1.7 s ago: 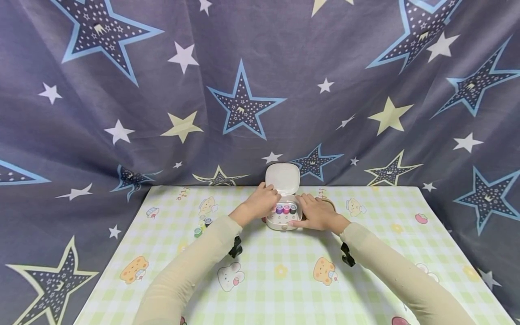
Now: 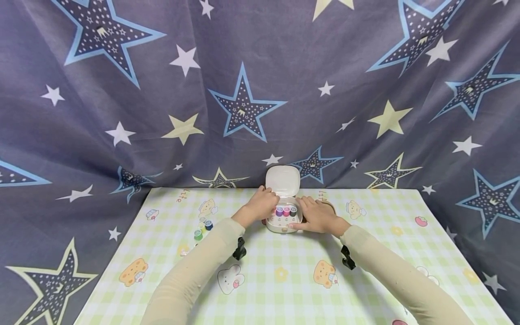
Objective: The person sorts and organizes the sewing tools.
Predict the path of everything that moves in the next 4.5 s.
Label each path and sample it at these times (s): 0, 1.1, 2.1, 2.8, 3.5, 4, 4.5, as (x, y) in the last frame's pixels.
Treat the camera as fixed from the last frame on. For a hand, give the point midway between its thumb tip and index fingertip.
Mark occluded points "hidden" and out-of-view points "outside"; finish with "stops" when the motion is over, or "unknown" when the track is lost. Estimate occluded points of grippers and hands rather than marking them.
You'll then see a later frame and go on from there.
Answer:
left hand: (268, 208) (267, 208) (260, 201) (224, 208) (203, 221) stops

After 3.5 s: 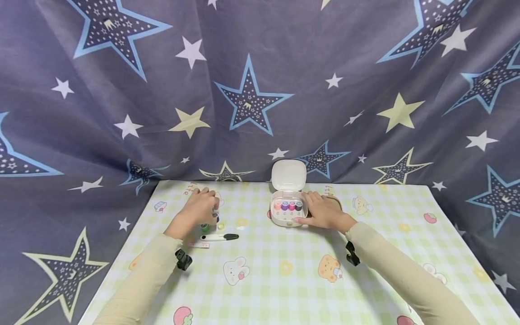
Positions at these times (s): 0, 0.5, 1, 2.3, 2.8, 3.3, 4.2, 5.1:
navy blue thread spool: (216, 217) (216, 217) (217, 217) (243, 203) (266, 201) (278, 203) (299, 208) (301, 212)
left hand: (209, 215) (208, 217) (209, 216) (234, 201) (257, 198) (276, 200) (293, 205) (294, 210)

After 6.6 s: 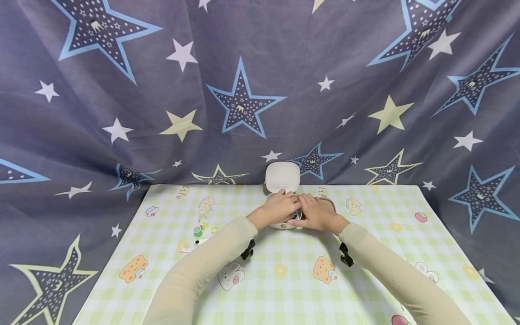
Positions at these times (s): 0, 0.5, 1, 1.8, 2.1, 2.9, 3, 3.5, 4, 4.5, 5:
beige thread spool: (203, 219) (203, 219) (203, 219) hidden hidden hidden hidden hidden (209, 216) (211, 216) (221, 210)
left hand: (291, 210) (289, 205) (256, 194) (205, 203) (201, 208) (199, 214) (199, 213) (202, 213) (202, 215) (205, 214) (216, 207)

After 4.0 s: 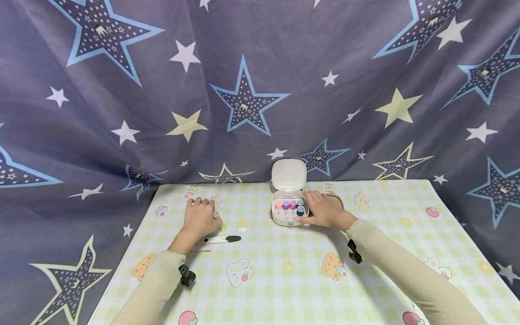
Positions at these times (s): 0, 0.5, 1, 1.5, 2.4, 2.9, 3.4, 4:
beige thread spool: (216, 215) (218, 214) (228, 208) (248, 204) (279, 201) (283, 202) (288, 203) (292, 207)
left hand: (209, 214) (212, 213) (223, 206) (244, 200) (274, 199) (278, 200) (281, 202) (286, 206)

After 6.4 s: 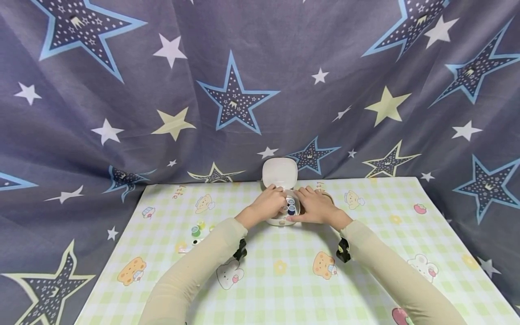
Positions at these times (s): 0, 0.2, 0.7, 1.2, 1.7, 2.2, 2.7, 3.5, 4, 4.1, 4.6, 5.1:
left hand: (277, 209) (277, 209) (278, 211) (271, 203) (240, 195) (214, 202) (202, 213) (197, 220) stops

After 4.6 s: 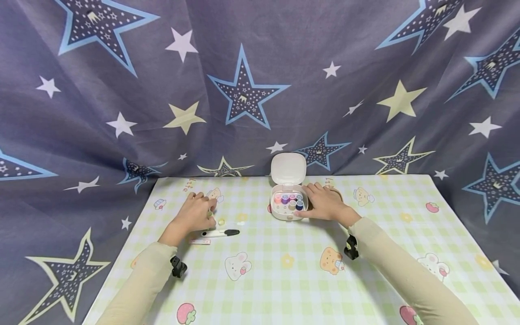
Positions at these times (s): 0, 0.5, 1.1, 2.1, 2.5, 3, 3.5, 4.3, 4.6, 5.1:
yellow-green thread spool: (213, 214) hidden hidden hidden hidden hidden (285, 202) (285, 207) stops
left hand: (206, 215) (208, 212) (214, 202) (256, 190) (273, 190) (278, 194) (278, 200) (279, 205) stops

